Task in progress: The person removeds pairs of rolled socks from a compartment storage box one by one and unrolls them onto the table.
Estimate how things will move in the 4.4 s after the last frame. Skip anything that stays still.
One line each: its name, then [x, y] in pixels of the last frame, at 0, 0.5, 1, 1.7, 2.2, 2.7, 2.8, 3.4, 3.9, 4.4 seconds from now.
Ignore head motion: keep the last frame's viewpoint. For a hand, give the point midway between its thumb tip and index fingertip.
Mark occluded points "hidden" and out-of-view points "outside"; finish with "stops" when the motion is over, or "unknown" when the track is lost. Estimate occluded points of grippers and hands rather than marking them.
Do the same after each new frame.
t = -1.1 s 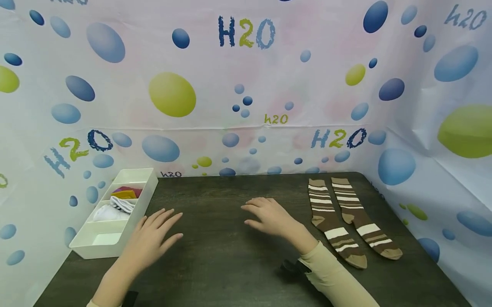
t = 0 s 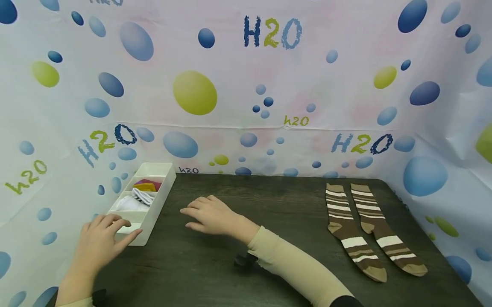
right hand: [182, 220] [158, 213] [145, 200] [129, 198] [127, 199] [129, 201] [129, 201] [135, 204] stops

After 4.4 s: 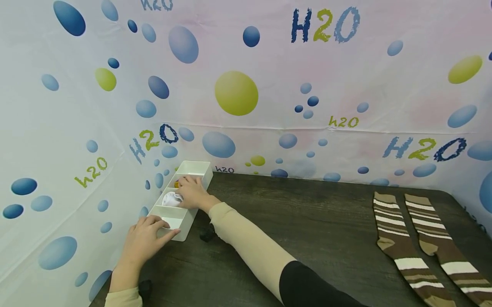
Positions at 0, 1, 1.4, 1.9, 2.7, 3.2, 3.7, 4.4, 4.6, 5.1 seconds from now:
white ankle sock with black stripes: [172, 200] [168, 193] [167, 190] [181, 190] [197, 192] [220, 197] [238, 216] [252, 231] stops
left hand: [172, 232] [172, 232] [172, 232] [173, 232] [175, 228] [178, 228] [182, 228] [199, 228] [209, 227] [227, 223]
right hand: [175, 201] [174, 192] [174, 188] [189, 187] [206, 190] [228, 194] [245, 213] [261, 228] stops

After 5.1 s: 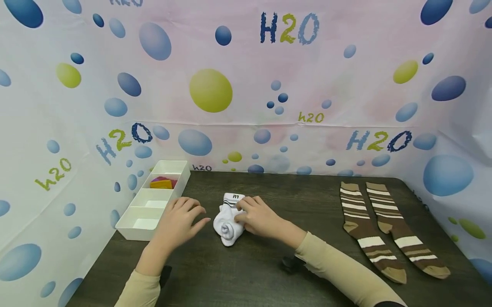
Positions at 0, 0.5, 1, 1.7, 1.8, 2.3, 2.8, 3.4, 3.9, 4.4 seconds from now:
white ankle sock with black stripes: [228, 222] [233, 223] [232, 224] [241, 227] [243, 229] [260, 231] [282, 237] [281, 233] [277, 225] [278, 224]
left hand: [205, 218] [224, 220] [222, 228] [235, 245] [239, 247] [254, 251] [271, 269] [275, 271] [274, 267] unknown
right hand: [240, 222] [243, 229] [242, 234] [251, 219] [250, 219] [260, 213] [278, 218] [268, 210] [258, 195] [262, 204]

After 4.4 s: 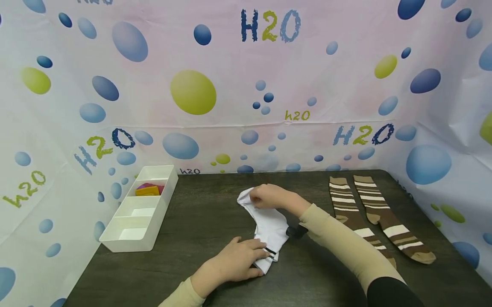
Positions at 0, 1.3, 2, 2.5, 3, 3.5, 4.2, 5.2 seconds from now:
white ankle sock with black stripes: [269, 224] [265, 225] [251, 220] [251, 215] [262, 211] [272, 211] [290, 218] [316, 220]
white ankle sock with black stripes: hidden hidden [262, 234] [259, 235] [264, 231] [270, 221] [296, 219] [329, 220]
right hand: [253, 205] [243, 205] [265, 202] [279, 210] [289, 223] [295, 238] [300, 260] [324, 258]

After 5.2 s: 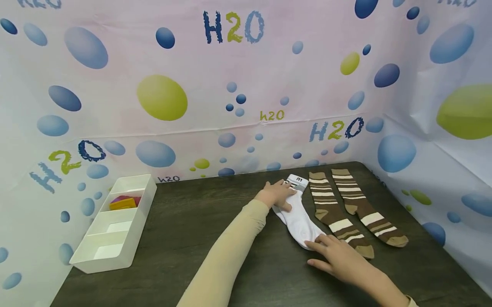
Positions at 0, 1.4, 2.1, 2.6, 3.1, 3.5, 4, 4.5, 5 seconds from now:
white ankle sock with black stripes: [297, 217] [296, 208] [295, 206] [284, 203] [268, 207] [264, 210] [264, 213] [262, 212] [253, 208]
white ankle sock with black stripes: [281, 216] [295, 214] stops
left hand: [295, 200] [288, 187] [287, 181] [276, 178] [263, 181] [258, 188] [255, 191] [249, 191] [238, 192]
right hand: [305, 254] [311, 238] [312, 235] [302, 236] [283, 238] [276, 247] [277, 254] [275, 246] [273, 242]

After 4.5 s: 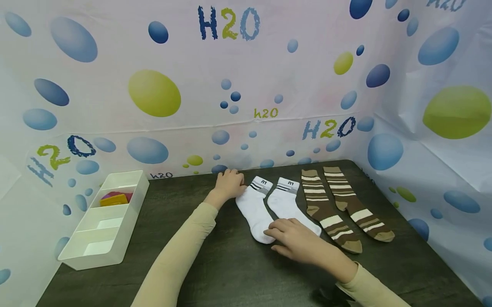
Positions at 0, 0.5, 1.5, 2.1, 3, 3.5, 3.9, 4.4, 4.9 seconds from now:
left hand: [243, 188] [232, 190] [165, 213] [131, 231] [110, 251] stops
right hand: [268, 242] [266, 239] [219, 229] [191, 228] [152, 218] [132, 204] [125, 199] stops

